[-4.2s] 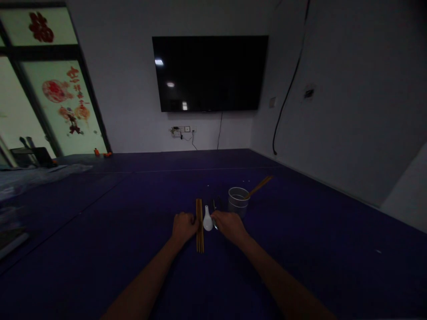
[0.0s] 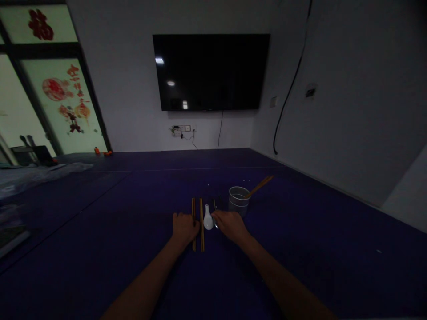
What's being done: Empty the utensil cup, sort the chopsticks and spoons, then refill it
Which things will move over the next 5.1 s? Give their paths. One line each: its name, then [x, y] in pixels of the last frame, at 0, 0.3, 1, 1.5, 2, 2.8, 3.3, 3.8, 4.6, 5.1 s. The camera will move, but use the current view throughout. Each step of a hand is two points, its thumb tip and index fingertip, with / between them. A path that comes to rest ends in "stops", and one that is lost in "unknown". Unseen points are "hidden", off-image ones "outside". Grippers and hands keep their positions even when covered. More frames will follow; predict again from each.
pair of wooden chopsticks: [194, 224] [193, 224] [193, 217] [223, 204] [265, 187] [258, 188] [255, 189] [246, 183] stops
wooden chopsticks: [259, 187] [259, 187] [259, 187] [259, 187] [259, 187] [259, 187] [260, 187] [252, 184] [249, 182] [249, 182]
left hand: [197, 221]/[191, 225] [197, 222]/[192, 224] [195, 216]/[192, 219] [209, 222]/[208, 221] [197, 210]/[199, 211] [199, 213]/[200, 216] stops
right hand: [213, 216]/[215, 220] [213, 216]/[215, 220] [213, 215]/[214, 220] [222, 203]/[216, 206] [255, 188]/[251, 192] [249, 191]/[258, 186] [240, 195]/[255, 192] [252, 196]/[252, 191] [254, 196]/[248, 188] [254, 193]/[247, 187]

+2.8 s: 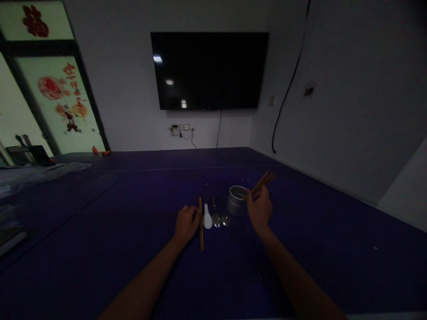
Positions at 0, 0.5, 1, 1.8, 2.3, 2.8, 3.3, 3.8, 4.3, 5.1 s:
pair of wooden chopsticks: [257, 187] [254, 188] [245, 181] stops
wooden chopsticks: [262, 184] [259, 185] [251, 182] [248, 181] stops
right hand: [248, 190]/[257, 185] [239, 193]/[254, 190] [251, 195]/[251, 190] [253, 194]/[247, 186] [253, 191]/[246, 185] [253, 190]/[247, 185] [252, 191]/[246, 186] [251, 191]/[245, 186] stops

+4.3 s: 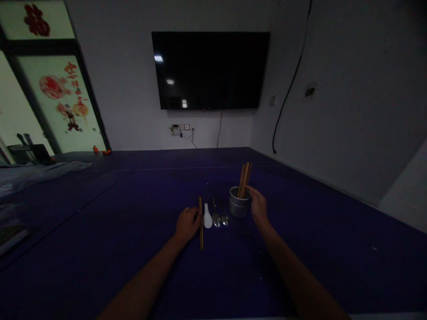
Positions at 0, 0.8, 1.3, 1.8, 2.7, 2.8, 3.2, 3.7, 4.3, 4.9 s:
pair of wooden chopsticks: [201, 223] [201, 223] [201, 223] [201, 223] [195, 220] [194, 221] [192, 220] [193, 215] [216, 207] [271, 180]
left hand: [200, 214]/[201, 216] [200, 214]/[201, 216] [200, 215]/[201, 217] [205, 224]/[196, 228] [199, 224]/[193, 226] [198, 222]/[191, 225] [195, 221]/[191, 223] [194, 218]/[191, 220] [211, 223]/[208, 224] [204, 212]/[204, 216]
right hand: [251, 191]/[244, 187] [251, 189]/[243, 187] [255, 190]/[246, 187] [237, 198]/[232, 205] [209, 216]/[213, 224] [209, 216]/[213, 224] [209, 216]/[213, 224] [210, 216]/[213, 223] [214, 208]/[213, 216] [262, 186]/[257, 189]

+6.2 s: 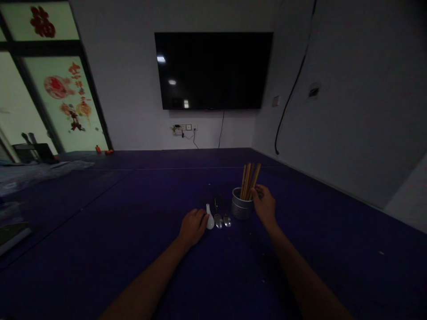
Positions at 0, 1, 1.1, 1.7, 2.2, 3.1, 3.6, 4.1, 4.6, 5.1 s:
left hand: [207, 215]/[206, 219] [207, 215]/[207, 219] [208, 215]/[207, 219] [208, 216]/[207, 219] [208, 216]/[207, 220] [208, 216]/[207, 221] [211, 223]/[209, 218] [213, 228]/[214, 213] [210, 227]/[212, 217] [208, 226]/[212, 216]
right hand: [253, 188]/[252, 187] [259, 188]/[248, 187] [260, 187]/[249, 187] [260, 187]/[250, 187] [257, 187]/[246, 189] [253, 191]/[244, 193] [251, 191]/[244, 191] [245, 195]/[240, 192] [213, 215]/[216, 223] [213, 216]/[216, 223]

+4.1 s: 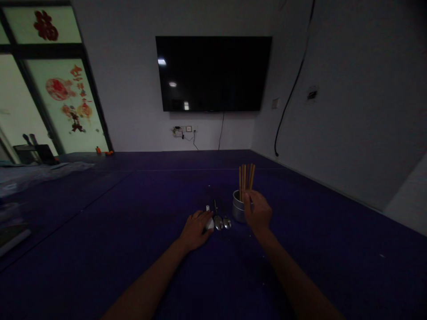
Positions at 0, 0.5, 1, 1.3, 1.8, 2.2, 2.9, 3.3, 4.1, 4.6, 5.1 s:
white ceramic soup spoon: [209, 220] [206, 217] [205, 215] [201, 213] [209, 209] [220, 210] [256, 194] [252, 197] stops
left hand: [212, 231]/[213, 215] [210, 229]/[212, 219] [208, 228]/[212, 218] [208, 224]/[210, 220] [210, 224]/[216, 225] [218, 230]/[222, 227] [212, 226]/[218, 220] [210, 224]/[214, 219] [211, 226]/[215, 222] [210, 223]/[209, 227] [210, 224]/[209, 228]
right hand: [245, 197]/[240, 194] [212, 217]/[215, 225] [213, 218]/[215, 225] [214, 218]/[217, 225] [216, 215]/[215, 220] [219, 207]/[216, 211] [261, 187]/[259, 197] [254, 190]/[254, 200] [253, 191]/[259, 190] [218, 212]/[221, 212] [214, 223]/[221, 227]

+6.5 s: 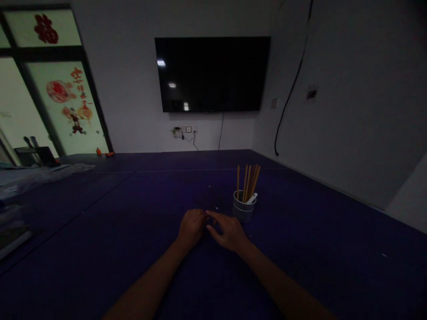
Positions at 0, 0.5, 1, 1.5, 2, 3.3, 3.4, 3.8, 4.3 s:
metal spoon: [213, 221] [237, 188] [261, 197] [256, 198] stops
metal spoon: [226, 220] [226, 220] [226, 220] [226, 220] [226, 220] [207, 205] [203, 208] [211, 217] [215, 223]
left hand: [207, 220]/[208, 217] [205, 217]/[208, 204] [207, 220]/[211, 209] [208, 221]/[211, 211] [209, 221]/[213, 214] [210, 220]/[209, 210] [209, 220]/[210, 210] [208, 220]/[210, 216] [208, 221]/[210, 217]
right hand: [209, 226]/[205, 214] [245, 204]/[240, 204] [269, 195]/[264, 196] [257, 194]/[260, 190] [239, 200]/[240, 197] [215, 220]/[214, 217] [213, 221]/[211, 218] [213, 221]/[207, 211] [211, 221]/[205, 223]

